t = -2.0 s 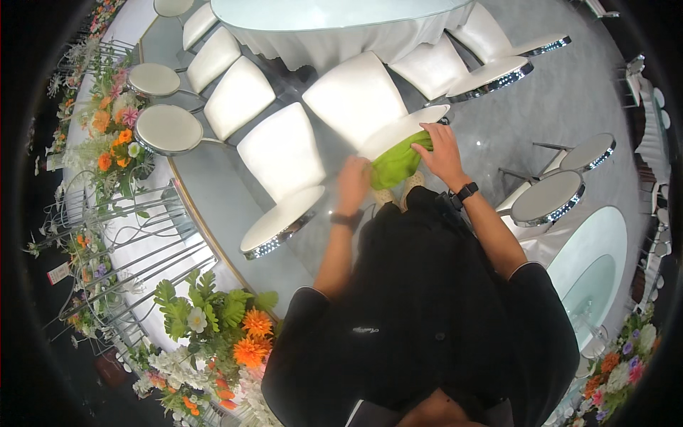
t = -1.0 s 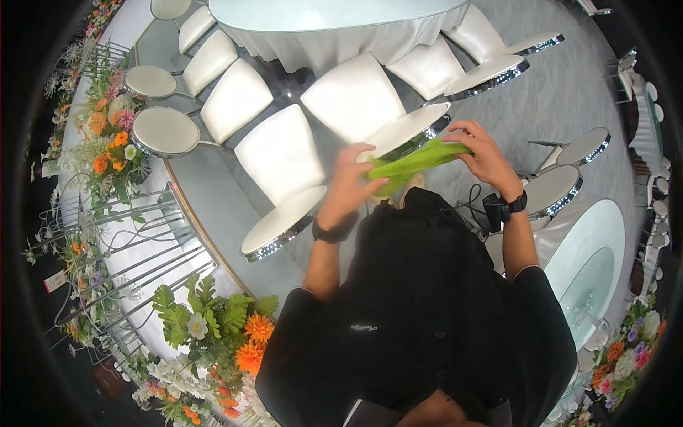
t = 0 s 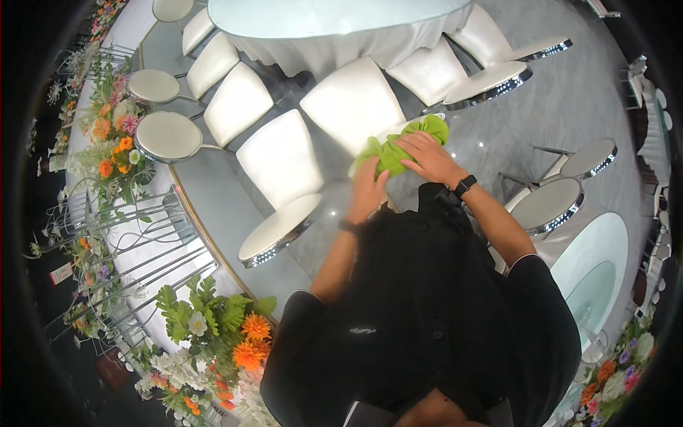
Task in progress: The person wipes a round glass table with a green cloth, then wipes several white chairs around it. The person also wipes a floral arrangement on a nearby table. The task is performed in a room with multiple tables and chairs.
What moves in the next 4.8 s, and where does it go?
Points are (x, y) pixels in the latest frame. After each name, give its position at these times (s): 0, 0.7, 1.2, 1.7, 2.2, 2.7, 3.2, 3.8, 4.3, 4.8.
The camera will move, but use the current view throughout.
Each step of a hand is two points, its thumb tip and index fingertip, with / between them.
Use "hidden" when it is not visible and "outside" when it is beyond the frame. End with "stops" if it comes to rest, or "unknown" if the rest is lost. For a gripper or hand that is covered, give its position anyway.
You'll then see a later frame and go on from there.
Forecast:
green cloth: (397, 147) (417, 133) (407, 148) (445, 118) (496, 84) (505, 76) (486, 98) (503, 83) (506, 80) (549, 52)
left hand: (387, 171)/(381, 156) (422, 142)/(412, 135) (402, 167)/(396, 151) (431, 148)/(430, 133) (497, 109)/(486, 79) (518, 84)/(514, 70) (489, 108)/(473, 94) (517, 95)/(507, 71) (519, 80)/(512, 64) (554, 63)/(544, 42)
right hand: (405, 160)/(399, 142) (426, 127)/(416, 124) (418, 129)/(413, 127) (466, 105)/(465, 91) (509, 72)/(508, 60) (515, 63)/(509, 57) (494, 93)/(481, 82) (516, 77)/(505, 67) (522, 70)/(518, 64) (552, 47)/(550, 42)

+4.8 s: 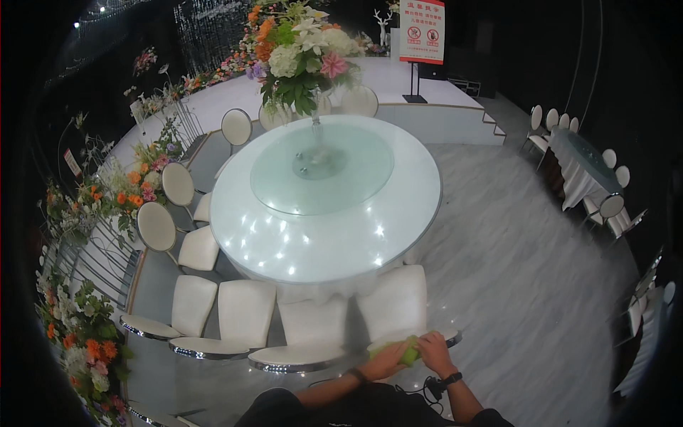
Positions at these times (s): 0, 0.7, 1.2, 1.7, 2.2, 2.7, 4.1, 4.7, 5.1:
green cloth: (407, 352) (395, 352) (400, 351) (424, 349) (427, 349) (404, 351) (425, 347) stops
left hand: (408, 365)/(409, 339) (396, 363)/(397, 344) (403, 362)/(402, 342) (441, 353)/(447, 334) (435, 355)/(443, 335) (405, 359)/(402, 342) (429, 355)/(427, 339) (429, 356)/(427, 340) (441, 351)/(442, 335)
right hand: (415, 348)/(415, 341) (400, 350)/(404, 343) (407, 347)/(407, 341) (451, 341)/(445, 333) (450, 342)/(443, 333) (415, 347)/(408, 340) (441, 343)/(431, 335) (442, 344)/(433, 335) (450, 340)/(443, 331)

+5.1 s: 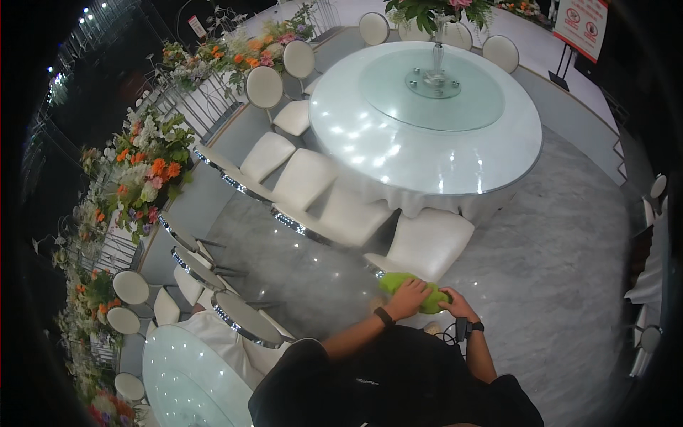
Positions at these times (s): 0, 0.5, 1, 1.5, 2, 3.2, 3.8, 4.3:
green cloth: (414, 291) (400, 282) (418, 291) (418, 292) (389, 276) (340, 268) (239, 299) (207, 222)
left hand: (419, 303)/(430, 289) (394, 294)/(401, 273) (421, 302)/(429, 289) (418, 299)/(427, 286) (383, 284)/(389, 264) (333, 272)/(327, 257) (227, 307)/(219, 301) (204, 238)/(200, 236)
right hand: (438, 304)/(439, 291) (413, 290)/(415, 277) (438, 304)/(440, 291) (434, 302)/(436, 287) (398, 283)/(401, 266) (344, 263)/(340, 254) (246, 296)/(246, 293) (202, 208)/(198, 217)

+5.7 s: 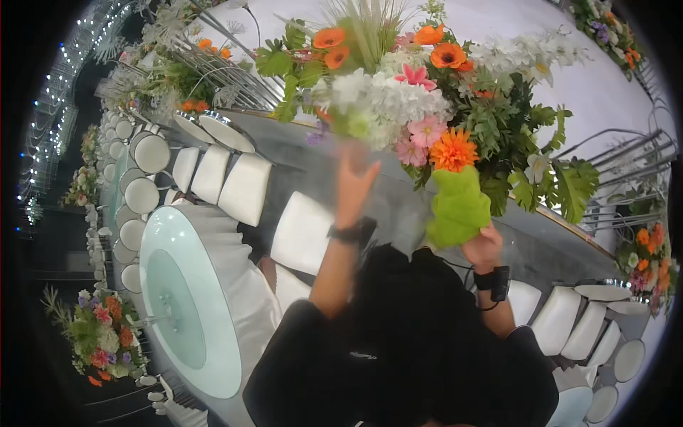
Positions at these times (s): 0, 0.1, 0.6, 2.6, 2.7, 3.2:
green cloth: (458, 206) (475, 178) (465, 146) (436, 104) (432, 103) (443, 121)
left hand: (374, 169)/(361, 152) (381, 126)/(364, 113) (395, 133)/(402, 124) (421, 150)/(416, 136) (411, 139)/(411, 128) (397, 131)/(390, 128)
right hand: (483, 229)/(470, 200) (484, 213)/(473, 185) (472, 179)/(468, 153) (428, 126)/(428, 103) (425, 123)/(423, 100) (451, 139)/(450, 123)

